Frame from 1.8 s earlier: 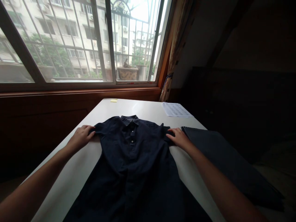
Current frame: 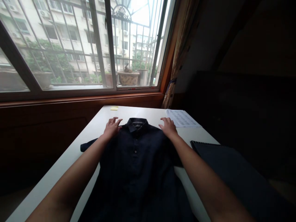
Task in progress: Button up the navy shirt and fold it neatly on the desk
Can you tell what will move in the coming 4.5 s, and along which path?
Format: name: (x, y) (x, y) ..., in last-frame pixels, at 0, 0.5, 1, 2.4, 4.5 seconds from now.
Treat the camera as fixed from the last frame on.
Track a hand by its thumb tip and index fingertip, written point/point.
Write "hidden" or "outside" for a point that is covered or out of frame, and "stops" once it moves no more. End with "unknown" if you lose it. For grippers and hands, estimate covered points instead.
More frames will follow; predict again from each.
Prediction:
navy short-sleeved shirt: (136, 171) (136, 174) (136, 174) (139, 163) (135, 166)
left hand: (121, 126)/(122, 120) (116, 148)/(118, 141) (117, 138)/(120, 132) (117, 128)/(118, 124) outside
right hand: (160, 125)/(158, 122) (163, 152)/(161, 145) (163, 142)/(160, 136) (163, 133)/(161, 130) outside

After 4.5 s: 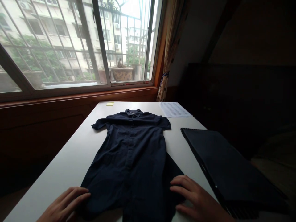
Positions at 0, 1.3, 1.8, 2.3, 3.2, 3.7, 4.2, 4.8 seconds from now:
right hand: (180, 206)/(171, 190) (196, 186)/(193, 185) (197, 191)/(196, 197) (196, 188)/(190, 181) (142, 191)/(139, 196) (144, 197)/(144, 203) (172, 215)/(164, 202) (178, 176)/(178, 179)

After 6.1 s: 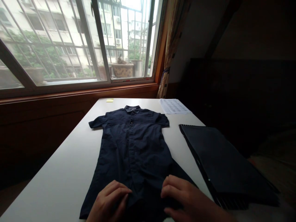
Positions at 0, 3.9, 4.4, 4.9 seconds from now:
navy short-sleeved shirt: (132, 150) (131, 155) (131, 157) (131, 158)
right hand: (169, 208)/(164, 199) (160, 219)/(152, 209) (143, 221)/(138, 219) outside

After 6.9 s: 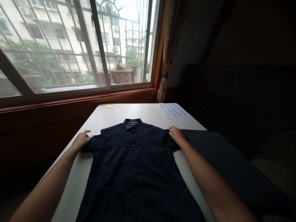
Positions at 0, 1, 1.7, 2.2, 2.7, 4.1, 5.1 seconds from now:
navy short-sleeved shirt: (133, 170) (131, 169) (131, 168) (132, 166) (133, 162) (134, 163) (134, 165)
right hand: (169, 131)/(170, 128) (167, 134)/(168, 132) (160, 130)/(159, 129) (137, 130)/(137, 127) (139, 128)/(138, 124) (145, 127)/(144, 124) (155, 133)/(154, 129)

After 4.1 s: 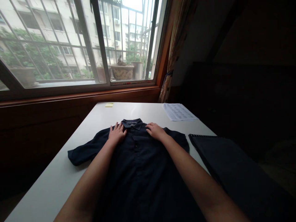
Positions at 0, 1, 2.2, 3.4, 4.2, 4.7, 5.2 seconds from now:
navy short-sleeved shirt: (136, 171) (136, 175) (136, 156) (137, 171) (137, 171) (138, 174) (138, 189)
left hand: (127, 130)/(125, 124) (110, 143)/(110, 137) (113, 125)/(112, 121) (114, 221)/(124, 195) outside/(107, 213) outside/(86, 213) outside
right hand: (148, 130)/(148, 126) (160, 138)/(159, 133) (155, 125)/(156, 121) (164, 188)/(157, 170) (194, 212)/(184, 193) (208, 212)/(191, 196) outside/(200, 207)

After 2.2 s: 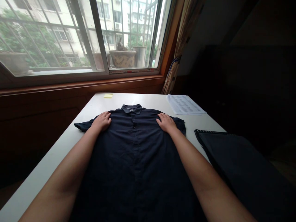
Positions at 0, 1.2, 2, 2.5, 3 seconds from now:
navy short-sleeved shirt: (135, 151) (136, 169) (136, 169) (137, 173) (136, 190)
left hand: (111, 118)/(111, 113) outside/(120, 197) outside/(99, 217) outside/(80, 212) outside
right hand: (157, 119)/(158, 115) (165, 190)/(157, 170) (198, 219)/(187, 197) (214, 220)/(195, 200) outside/(205, 214)

